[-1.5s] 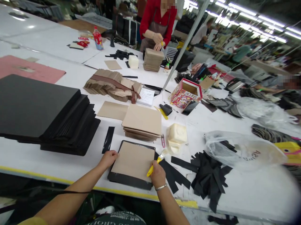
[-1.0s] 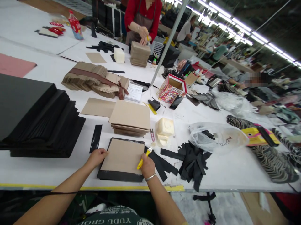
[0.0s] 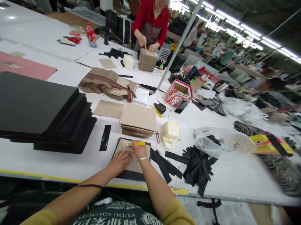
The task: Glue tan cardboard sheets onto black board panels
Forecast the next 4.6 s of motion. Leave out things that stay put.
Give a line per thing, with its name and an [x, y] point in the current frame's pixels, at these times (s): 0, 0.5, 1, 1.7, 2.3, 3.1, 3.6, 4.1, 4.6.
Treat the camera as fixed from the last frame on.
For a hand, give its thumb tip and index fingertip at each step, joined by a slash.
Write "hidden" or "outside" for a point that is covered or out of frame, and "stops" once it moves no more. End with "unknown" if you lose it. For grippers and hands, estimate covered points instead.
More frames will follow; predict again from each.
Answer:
yellow-handled glue brush: [137, 144] [161, 153] [167, 162] [174, 173] [171, 168] [180, 172] [205, 181] [195, 178] [165, 166]
black fabric strip: [167, 166] [167, 166] [167, 166] [167, 166] [167, 166] [169, 166] [179, 168] [180, 172] [145, 161]
left hand: [128, 165]/[133, 157] [129, 165]/[133, 158] [129, 165]/[133, 159] [129, 165]/[133, 160] [148, 166]/[148, 163] [163, 171]/[163, 156] [164, 161]/[163, 162] unknown
right hand: [135, 141]/[134, 144] [156, 148]/[154, 150] unknown

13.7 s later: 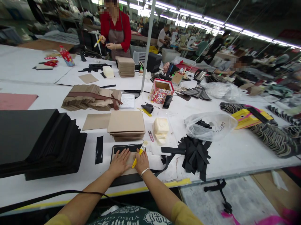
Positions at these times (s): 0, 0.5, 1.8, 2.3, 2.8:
yellow-handled glue brush: [138, 157] [143, 158] [153, 158] [147, 157] [148, 163]
black board panel: [21, 134] [21, 134] [21, 134] [72, 148] [116, 161]
left hand: [130, 164]/[129, 152] [139, 154]/[139, 144] [32, 174]/[27, 185] unknown
right hand: [137, 158]/[135, 156] [141, 157]/[140, 154] [145, 159]/[148, 153] [142, 156]/[143, 151] [142, 163]/[144, 159]

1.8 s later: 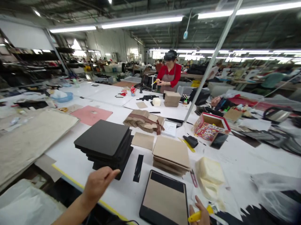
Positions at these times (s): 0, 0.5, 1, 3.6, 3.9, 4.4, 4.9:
yellow-handled glue brush: [200, 214] [196, 208] [199, 217] [223, 202] [231, 199] [168, 144] [175, 136]
black board panel: [103, 136] [125, 159] [156, 190] [166, 197] stops
right hand: [189, 208]/[193, 202] [189, 202]/[191, 196] [192, 213]/[194, 208] [219, 200]/[216, 198] [224, 194]/[221, 191] [164, 144]/[163, 145] [172, 134]/[171, 137]

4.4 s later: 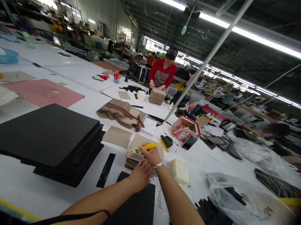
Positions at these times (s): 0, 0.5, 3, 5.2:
yellow-handled glue brush: [145, 148] [154, 137] [185, 195] [190, 205]
tan cardboard sheet: [145, 149] [145, 149] [151, 149] [155, 159]
left hand: [151, 182]/[155, 167] [152, 182]/[154, 167] [151, 160]/[148, 157] [149, 184]/[143, 173]
right hand: [141, 147]/[139, 148] [151, 135]/[150, 138] [181, 188]/[179, 189] [182, 193]/[185, 194]

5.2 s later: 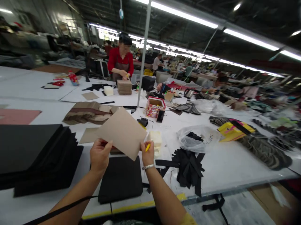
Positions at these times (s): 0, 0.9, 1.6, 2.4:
yellow-handled glue brush: [149, 146] [140, 165] [139, 165] [138, 164]
tan cardboard sheet: [122, 132] [119, 171] stops
left hand: [111, 142]/[106, 139] [102, 175]/[100, 182] [104, 175]/[100, 182] [103, 175]/[101, 180]
right hand: [142, 142]/[145, 143] [137, 165]/[138, 165] stops

